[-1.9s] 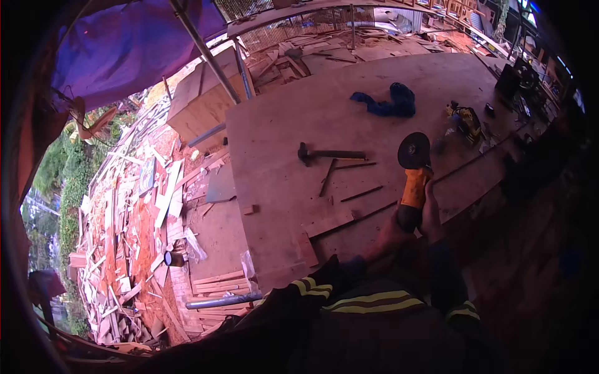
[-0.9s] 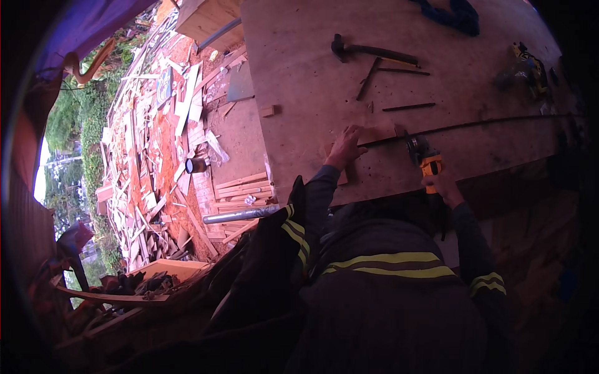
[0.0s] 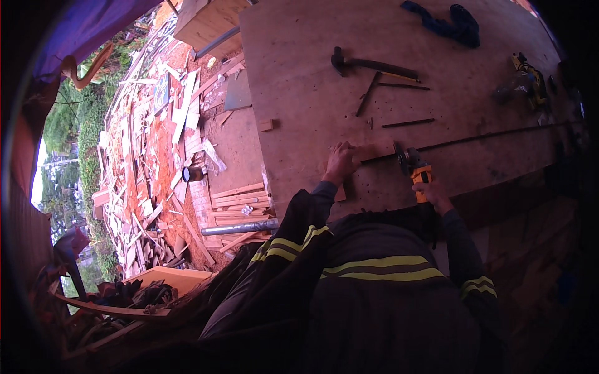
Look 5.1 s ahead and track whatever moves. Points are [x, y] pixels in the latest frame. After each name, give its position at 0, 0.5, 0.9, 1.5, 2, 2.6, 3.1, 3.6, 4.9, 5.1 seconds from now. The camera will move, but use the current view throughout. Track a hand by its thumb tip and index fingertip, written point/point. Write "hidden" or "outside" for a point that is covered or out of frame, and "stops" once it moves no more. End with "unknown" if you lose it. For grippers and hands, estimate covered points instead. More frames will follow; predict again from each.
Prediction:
right hand: [415, 187]/[418, 180] [413, 186]/[416, 179] [414, 186]/[417, 180] [415, 186]/[417, 182] [415, 184]/[417, 180] [413, 180]/[414, 179] [416, 183]/[418, 184] [423, 181]/[424, 183] stops

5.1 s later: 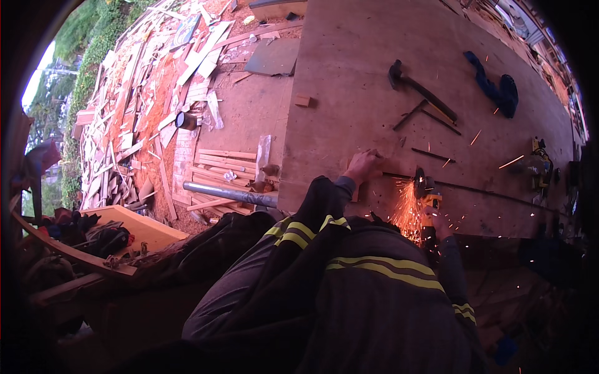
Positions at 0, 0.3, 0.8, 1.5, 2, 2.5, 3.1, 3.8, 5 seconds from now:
long steel rod: [484, 192] [482, 190] [484, 191] [485, 193] [483, 192] [483, 191] [483, 191] [483, 190] [499, 197]

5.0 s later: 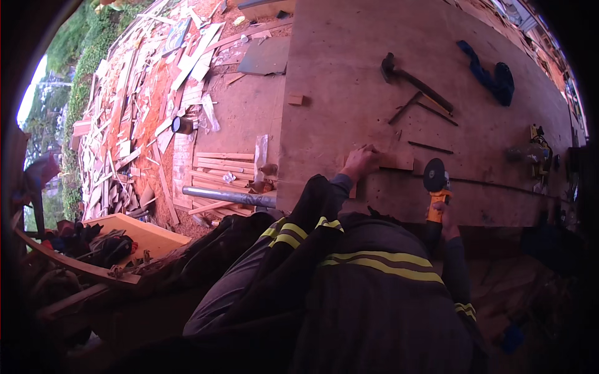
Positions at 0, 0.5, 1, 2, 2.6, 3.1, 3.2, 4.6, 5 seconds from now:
yellow and black angle grinder: [438, 199] [471, 218] [488, 218] [483, 224] [499, 235] [492, 215] [491, 212] [430, 197] [427, 194]
long steel rod: [496, 184] [496, 184] [496, 184] [496, 184] [472, 184] [460, 184] [460, 184] [476, 179] [475, 179]
short steel rod piece: [388, 169] [386, 166] [384, 168] [417, 110] stops
left hand: [375, 168]/[380, 155] [374, 175]/[379, 162] [377, 185]/[378, 168] [438, 168]/[440, 163] [442, 184]/[440, 183] [442, 245]/[441, 239] [435, 242]/[434, 236] [380, 168]/[384, 154] [380, 169]/[385, 155]
right hand: [435, 204]/[431, 205] [473, 219]/[465, 215] [489, 219]/[482, 217] [486, 228]/[481, 226] [500, 237]/[493, 232] [496, 215]/[488, 213] [493, 213]/[485, 211] [424, 204]/[423, 204] [421, 202]/[421, 203]

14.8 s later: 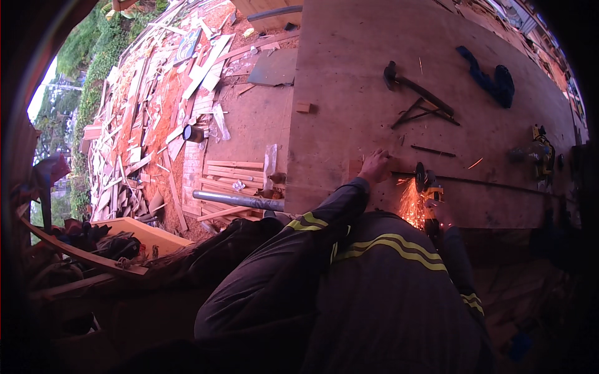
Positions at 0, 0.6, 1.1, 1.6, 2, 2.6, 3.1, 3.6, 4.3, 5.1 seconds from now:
yellow and black angle grinder: [432, 194] [433, 195] [433, 195] [433, 194] [432, 194] [434, 195] [433, 196] [454, 210] [478, 215] [486, 236]
long steel rod: [482, 182] [483, 183] [483, 183] [482, 182] [482, 183] [483, 184] [495, 184] [495, 184] [495, 184] [489, 184]
short steel rod piece: hidden hidden hidden hidden hidden hidden [396, 172] [395, 171] [385, 175] [418, 115]
left hand: [389, 175]/[392, 160] [388, 175]/[392, 159] [389, 174]/[392, 161] [388, 174]/[392, 161] [388, 174]/[391, 161] [388, 173]/[392, 162] [385, 170]/[392, 160] [381, 180]/[390, 166] [379, 182]/[379, 173] [437, 176]/[436, 172]
right hand: [426, 202]/[426, 203] [425, 203]/[426, 202] [426, 203]/[425, 204] [426, 202]/[427, 203] [426, 201]/[426, 203] [426, 203]/[426, 202] [426, 205]/[427, 203] [450, 213]/[447, 212] [474, 219]/[471, 216] [483, 238]/[479, 239]

